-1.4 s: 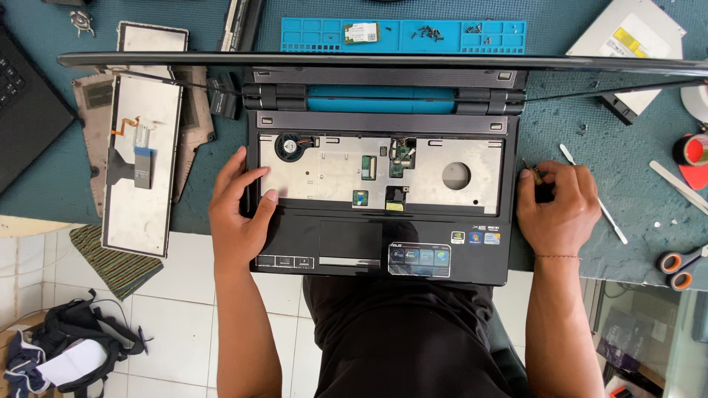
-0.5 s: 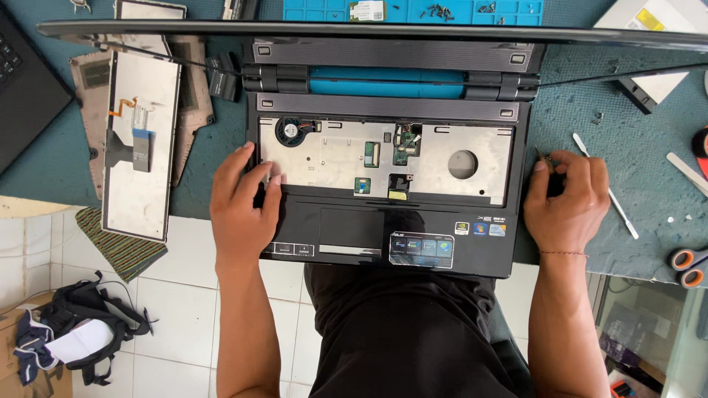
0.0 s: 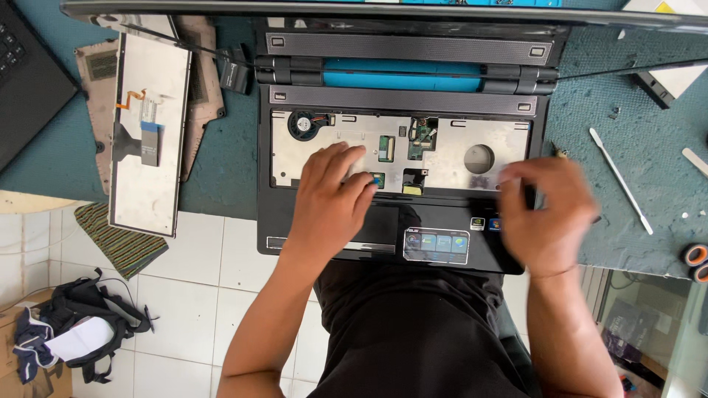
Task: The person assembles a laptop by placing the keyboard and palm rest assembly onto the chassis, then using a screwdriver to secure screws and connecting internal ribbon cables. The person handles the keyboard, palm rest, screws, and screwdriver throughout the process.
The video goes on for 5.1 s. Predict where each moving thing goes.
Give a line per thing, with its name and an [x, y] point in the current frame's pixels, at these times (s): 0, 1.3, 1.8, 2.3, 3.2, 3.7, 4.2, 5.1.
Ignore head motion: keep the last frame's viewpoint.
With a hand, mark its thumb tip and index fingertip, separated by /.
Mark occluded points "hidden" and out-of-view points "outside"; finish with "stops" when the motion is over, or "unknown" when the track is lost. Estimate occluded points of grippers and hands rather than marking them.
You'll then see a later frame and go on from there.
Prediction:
left hand: [373, 179]/[364, 182] [379, 193]/[370, 178] [379, 193]/[370, 178] [379, 195]/[368, 179] [380, 183]/[371, 186] [374, 188]/[370, 191] stops
right hand: [515, 174]/[503, 176] [385, 181]/[379, 181] [386, 181]/[380, 182] [391, 181]/[384, 180] [415, 198]/[408, 191] [414, 208]/[408, 198] [413, 209]/[408, 194] [410, 206]/[405, 193]

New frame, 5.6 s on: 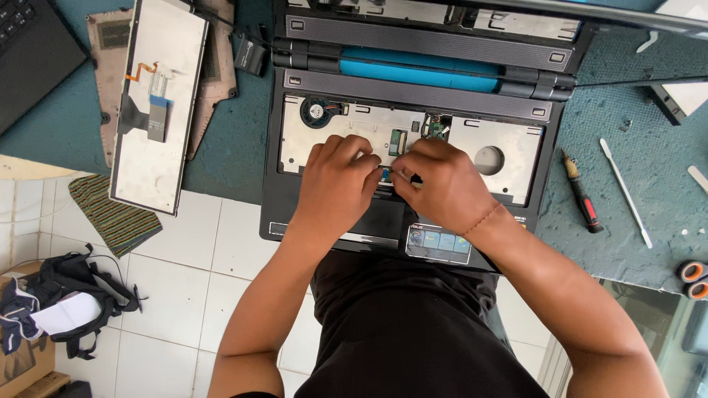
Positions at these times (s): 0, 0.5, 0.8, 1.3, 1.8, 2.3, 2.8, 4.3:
left hand: [376, 169]/[376, 166] [377, 172]/[376, 163] [379, 170]/[376, 166] [378, 169]/[376, 171] [376, 182]/[380, 174] [378, 170]/[378, 172] [377, 169]/[378, 171] [440, 174]/[430, 141]
right hand: [395, 167]/[396, 169] [389, 167]/[395, 172] [393, 167]/[395, 172] [396, 164]/[396, 172] [463, 164]/[465, 164] [458, 182]/[461, 180] [449, 184]/[453, 182] [444, 129]/[452, 137]

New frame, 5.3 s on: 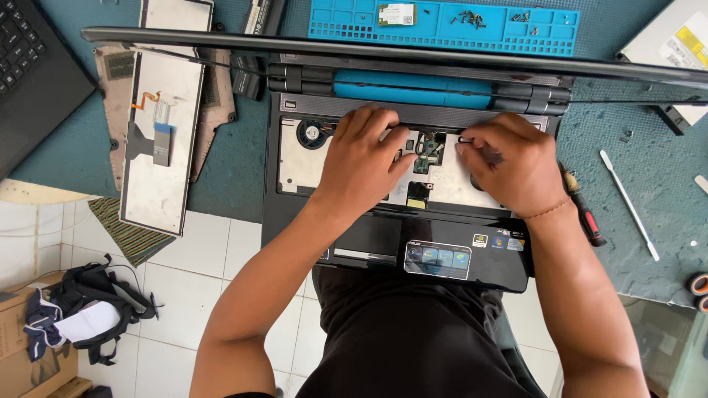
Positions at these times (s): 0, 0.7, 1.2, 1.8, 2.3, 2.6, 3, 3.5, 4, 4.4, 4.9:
open black ASUS laptop without keyboard: [414, 155] [414, 155] [414, 155] [414, 155] [405, 160] [404, 160] [404, 161] [398, 164] stops
left hand: [407, 153]/[402, 136] [421, 158]/[413, 133] [415, 152]/[410, 132] [371, 162]/[365, 138] [273, 178]/[265, 164] [274, 176]/[267, 173] [271, 179]/[269, 170] [301, 270]/[278, 196] [306, 273]/[280, 205] [311, 269]/[274, 202] [289, 267]/[253, 204]
right hand: [465, 143]/[467, 138] [465, 142]/[466, 143] [467, 142]/[466, 141] [508, 146]/[510, 140] [533, 179]/[548, 180] [537, 177]/[555, 173] [536, 182]/[554, 172] [425, 237]/[434, 196] [398, 294]/[397, 208] [399, 282]/[395, 207] [401, 283]/[394, 206]

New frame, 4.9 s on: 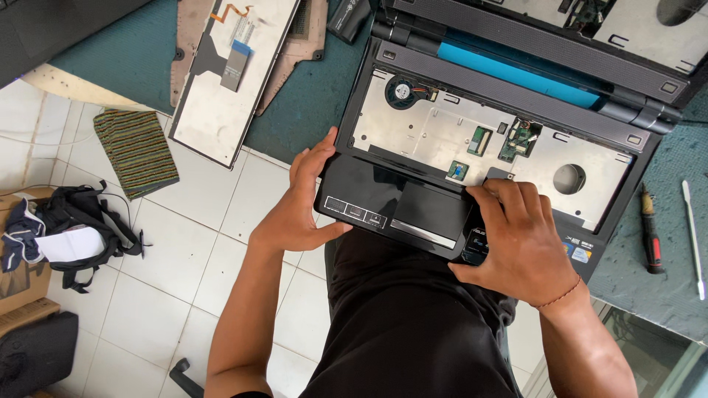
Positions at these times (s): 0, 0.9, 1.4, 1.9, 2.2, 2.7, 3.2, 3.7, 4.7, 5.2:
left hand: [353, 224]/[334, 150] [334, 215]/[331, 162] [319, 212]/[334, 182] [354, 117]/[348, 108] [365, 87]/[342, 90] [371, 93]/[334, 85] [365, 83]/[346, 85] [393, 56]/[351, 61] [398, 50]/[372, 39] [402, 39]/[362, 43]

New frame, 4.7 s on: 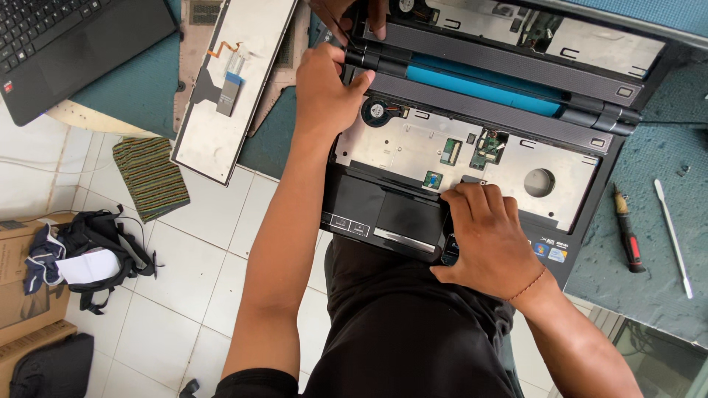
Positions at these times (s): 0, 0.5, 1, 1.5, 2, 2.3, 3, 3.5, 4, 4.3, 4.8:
left hand: [370, 73]/[347, 64] [372, 63]/[339, 69] [379, 67]/[338, 68] [379, 73]/[346, 63] [376, 63]/[359, 33] [374, 60]/[361, 27] [368, 57]/[361, 37] [366, 56]/[355, 24] [370, 62]/[351, 20] [385, 120]/[371, 102] [480, 156]/[476, 149]
right hand: [431, 274]/[446, 195] [432, 277]/[445, 197] [432, 276]/[444, 198] [484, 218]/[511, 184] [639, 119]/[641, 126] [639, 118]/[641, 125] [642, 111]/[645, 111] [645, 113]/[648, 111] [644, 116]/[647, 117] [637, 146]/[649, 150] [507, 150]/[508, 150]

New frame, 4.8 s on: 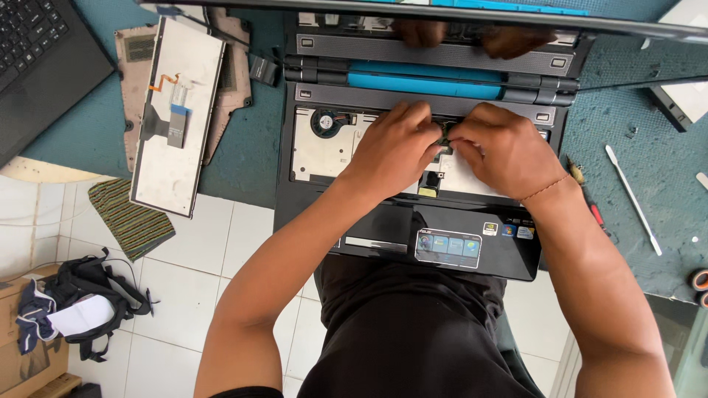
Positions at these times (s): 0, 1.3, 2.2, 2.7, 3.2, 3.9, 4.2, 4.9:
left hand: [434, 149]/[428, 143] [432, 143]/[431, 136] [428, 141]/[425, 141] [422, 147]/[419, 135] [440, 180]/[429, 153] [477, 191]/[435, 149] [470, 183]/[431, 142] [439, 165]/[429, 137]
right hand: [458, 139]/[459, 140] [451, 133]/[464, 144] [451, 128]/[459, 138] [443, 134]/[457, 138] [441, 138]/[441, 136] stops

